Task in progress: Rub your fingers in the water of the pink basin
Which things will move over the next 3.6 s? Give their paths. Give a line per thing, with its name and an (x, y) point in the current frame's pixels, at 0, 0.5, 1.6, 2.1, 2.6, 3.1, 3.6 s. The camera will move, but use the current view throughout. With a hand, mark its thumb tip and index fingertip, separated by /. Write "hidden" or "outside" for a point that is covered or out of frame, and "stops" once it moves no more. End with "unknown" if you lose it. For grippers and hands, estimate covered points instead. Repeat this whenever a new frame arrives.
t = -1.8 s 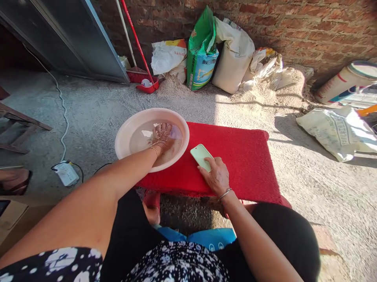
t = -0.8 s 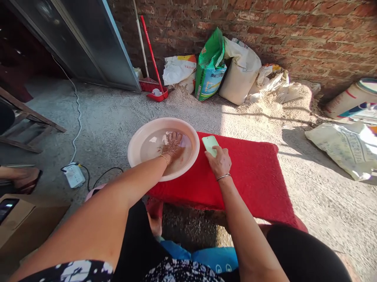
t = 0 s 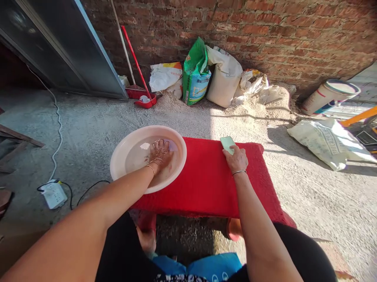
light green scrub brush: (228, 145) (194, 161) (246, 159) (247, 162) (224, 168) (236, 158) (252, 159)
right hand: (224, 150)/(231, 148) (194, 168)/(199, 162) (238, 165)/(248, 165) (240, 168)/(249, 168) (222, 177)/(230, 175) (234, 165)/(242, 163) (248, 163)/(256, 163)

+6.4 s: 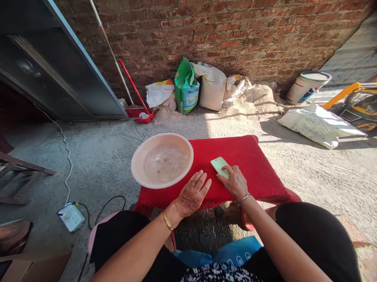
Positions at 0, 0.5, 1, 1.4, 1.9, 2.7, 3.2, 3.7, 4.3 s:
light green scrub brush: (221, 167) (211, 164) (212, 157) (220, 151) (205, 143) (249, 142) (232, 152) (228, 167) (240, 165)
left hand: (203, 188)/(210, 179) (197, 191)/(198, 176) (198, 192)/(198, 176) (205, 187)/(204, 172) (211, 188)/(210, 173) (211, 187)/(210, 172) (209, 186)/(209, 173) (212, 181)/(214, 167) unknown
right hand: (218, 174)/(221, 169) (208, 171)/(212, 166) (210, 163)/(214, 159) (217, 156)/(221, 152) (204, 149)/(207, 145) (244, 145)/(250, 144) (229, 158)/(233, 153) (226, 174)/(229, 170) (238, 173)/(241, 168)

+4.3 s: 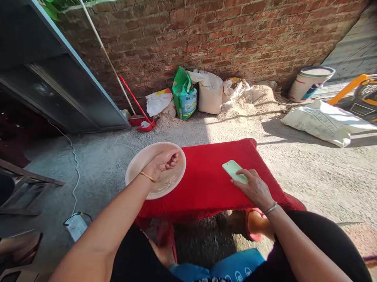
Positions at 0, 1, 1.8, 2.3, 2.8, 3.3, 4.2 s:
light green scrub brush: (235, 172) (218, 175) (225, 166) (209, 166) (209, 185) (231, 193) (288, 191)
right hand: (233, 180)/(236, 175) (217, 184)/(220, 178) (222, 173)/(227, 169) (210, 173)/(213, 167) (211, 192)/(214, 186) (232, 199)/(236, 192) (277, 195)/(287, 192)

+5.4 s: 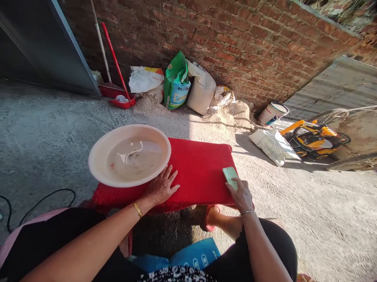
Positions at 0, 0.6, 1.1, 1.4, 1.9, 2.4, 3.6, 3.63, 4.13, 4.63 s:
light green scrub brush: (231, 178) (198, 172) (248, 184) (225, 171) (222, 164) (220, 158) (228, 155) (229, 155) (188, 140) (228, 151)
left hand: (177, 185)/(177, 172) (177, 185)/(176, 172) (177, 185)/(177, 172) (177, 185)/(177, 172) (177, 186)/(177, 172) (180, 195)/(180, 177) unknown
right hand: (230, 183)/(234, 180) (199, 180)/(201, 174) (245, 183)/(249, 185) (222, 176)/(225, 174) (216, 169)/(220, 165) (216, 163)/(221, 160) (222, 158)/(228, 157) (224, 157)/(230, 157) (186, 146)/(189, 141) (225, 155)/(229, 155)

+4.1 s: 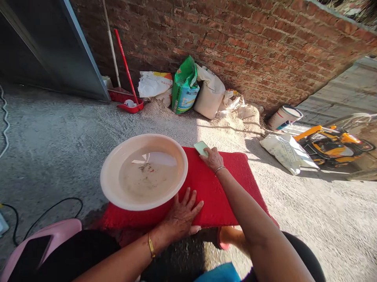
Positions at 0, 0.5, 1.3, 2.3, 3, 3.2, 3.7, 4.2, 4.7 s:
light green scrub brush: (202, 149) (247, 162) (196, 181) (201, 196) (182, 223) (214, 213) (208, 222) (197, 212) (208, 201)
left hand: (200, 230)/(203, 203) (201, 228)/(202, 202) (183, 215)/(184, 201) (170, 219)/(176, 215) (170, 216)/(176, 211) (172, 216)/(177, 212) (177, 211)/(180, 209) (178, 209)/(180, 207) (179, 209)/(181, 199)
right hand: (200, 155)/(204, 150) (243, 166)/(248, 166) (194, 190)/(199, 183) (197, 207)/(204, 206) (179, 236)/(186, 233) (212, 225)/(219, 226) (206, 237)/(212, 237) (197, 226)/(203, 224) (207, 212)/(212, 209)

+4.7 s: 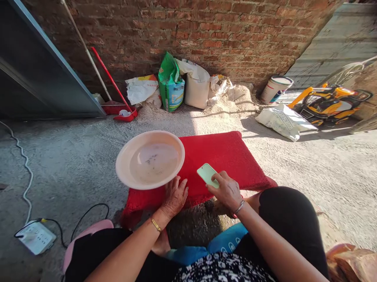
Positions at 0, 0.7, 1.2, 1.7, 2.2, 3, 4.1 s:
light green scrub brush: (209, 175) (194, 171) (200, 162) (226, 156) (228, 154) (221, 163) (206, 157)
left hand: (186, 187)/(186, 180) (187, 187)/(187, 180) (187, 187)/(187, 180) (187, 187)/(187, 180) (188, 187)/(187, 180) (201, 197)/(203, 178) (202, 198)/(203, 179)
right hand: (209, 184)/(213, 180) (195, 180)/(199, 175) (198, 170)/(203, 167) (222, 161)/(228, 161) (225, 159)/(230, 158) (220, 170)/(225, 166) (206, 164)/(208, 159)

